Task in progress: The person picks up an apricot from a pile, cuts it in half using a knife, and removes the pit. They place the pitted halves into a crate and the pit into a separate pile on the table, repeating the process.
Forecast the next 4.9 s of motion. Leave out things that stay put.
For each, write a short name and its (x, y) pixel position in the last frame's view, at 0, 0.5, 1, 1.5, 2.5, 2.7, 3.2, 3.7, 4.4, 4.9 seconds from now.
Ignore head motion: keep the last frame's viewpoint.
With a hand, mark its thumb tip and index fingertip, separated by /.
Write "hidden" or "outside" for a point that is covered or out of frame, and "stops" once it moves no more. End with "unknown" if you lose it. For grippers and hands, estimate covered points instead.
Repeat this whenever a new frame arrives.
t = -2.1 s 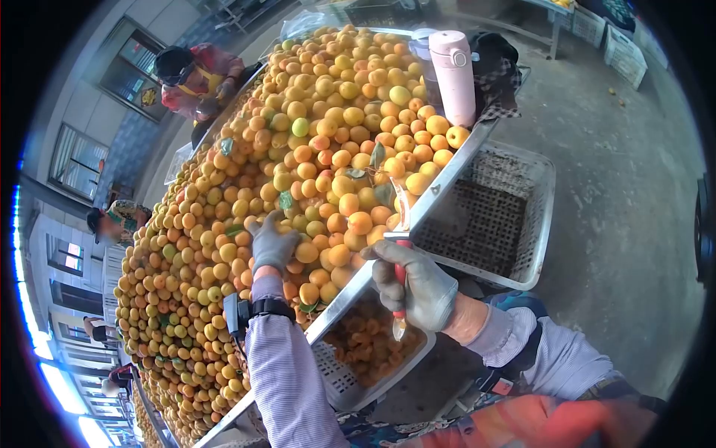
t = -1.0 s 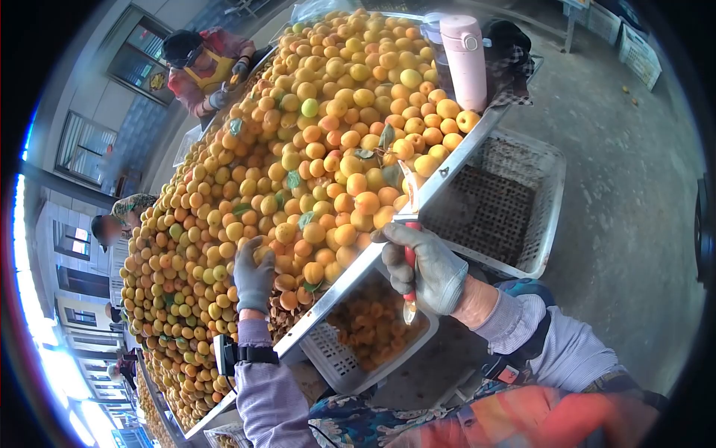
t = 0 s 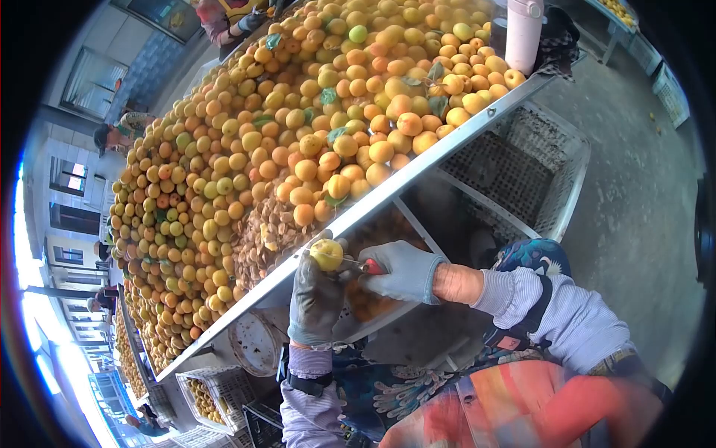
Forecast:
red-handled pitting knife: (365, 265) (354, 267) (372, 268) (371, 273) (384, 277) (387, 274) (398, 269) (387, 277) (411, 259) (380, 249)
yellow apricot: (327, 254) (316, 259) (330, 264) (328, 270) (341, 268) (344, 274) (357, 268) (348, 265) (349, 262) (351, 271)
left hand: (306, 264)/(326, 238) (298, 269)/(313, 243) (314, 272)/(329, 245) (344, 283)/(325, 247) (351, 280)/(348, 250) (341, 281)/(355, 257) (373, 277)/(362, 255) (354, 265)/(349, 253) (354, 271)/(348, 246) (362, 282)/(353, 265)
right hand: (364, 281)/(371, 278) (355, 287)/(357, 285) (362, 279)/(363, 273) (361, 301)/(365, 300) (371, 300)/(377, 300) (371, 287)/(372, 284) (380, 279)/(383, 272) (370, 291)/(370, 286) (382, 267)/(381, 266) (357, 258)/(357, 254)

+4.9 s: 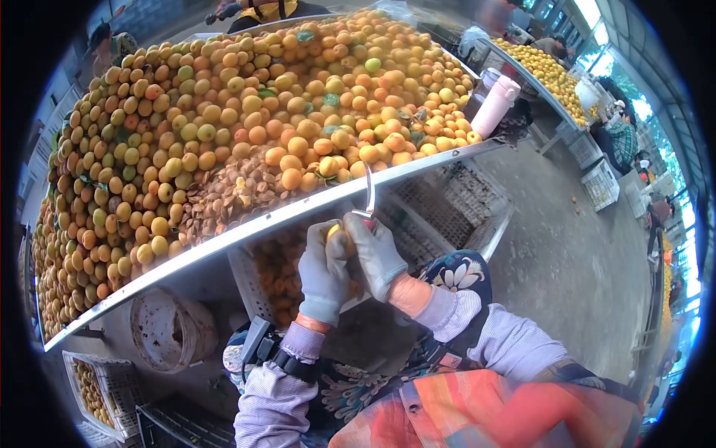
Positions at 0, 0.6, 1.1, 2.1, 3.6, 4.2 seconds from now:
red-handled pitting knife: (368, 218) (371, 232) (370, 219) (368, 214) (404, 195) (401, 219)
yellow apricot: (337, 233) (331, 247) (338, 234) (344, 251) (363, 252) (365, 251)
left hand: (353, 240)/(339, 228) (298, 227)/(321, 228) (349, 244)/(338, 216) (363, 256)/(355, 233) (369, 260)/(364, 233) (371, 260)/(366, 232)
right hand: (348, 221)/(342, 222) (345, 245)/(345, 229) (350, 229)/(350, 215) (335, 213)/(331, 196) (376, 192)/(373, 182) (389, 197)/(392, 209)

